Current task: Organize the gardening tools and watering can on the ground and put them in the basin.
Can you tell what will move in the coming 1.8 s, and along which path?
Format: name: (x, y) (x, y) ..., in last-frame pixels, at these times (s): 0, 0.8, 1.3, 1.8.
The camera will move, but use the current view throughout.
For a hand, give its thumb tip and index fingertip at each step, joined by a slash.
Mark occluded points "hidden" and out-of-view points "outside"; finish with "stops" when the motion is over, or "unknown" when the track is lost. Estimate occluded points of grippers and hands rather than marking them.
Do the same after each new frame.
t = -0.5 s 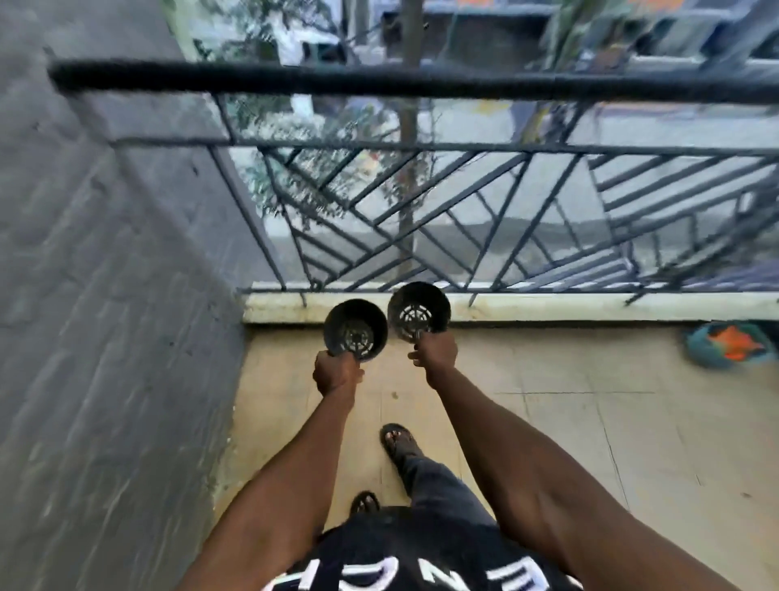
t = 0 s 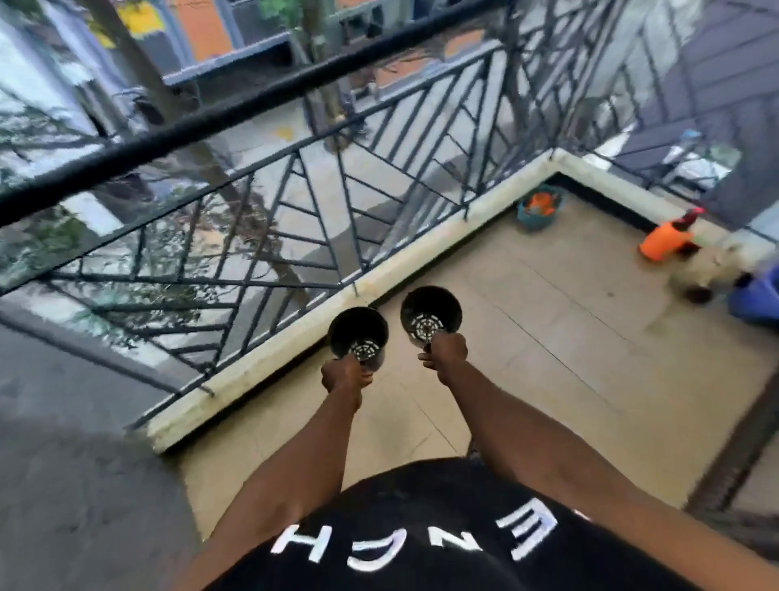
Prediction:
black plastic plant pot: (358, 338) (568, 265) (617, 212) (648, 147)
black plastic plant pot: (431, 316) (627, 281) (674, 237) (700, 165)
left hand: (352, 361)/(352, 362) (559, 280)/(555, 287) (602, 221)/(602, 225) (634, 152)/(635, 158)
right hand: (437, 342)/(432, 342) (632, 302)/(621, 304) (678, 250)/(668, 256) (701, 176)/(700, 183)

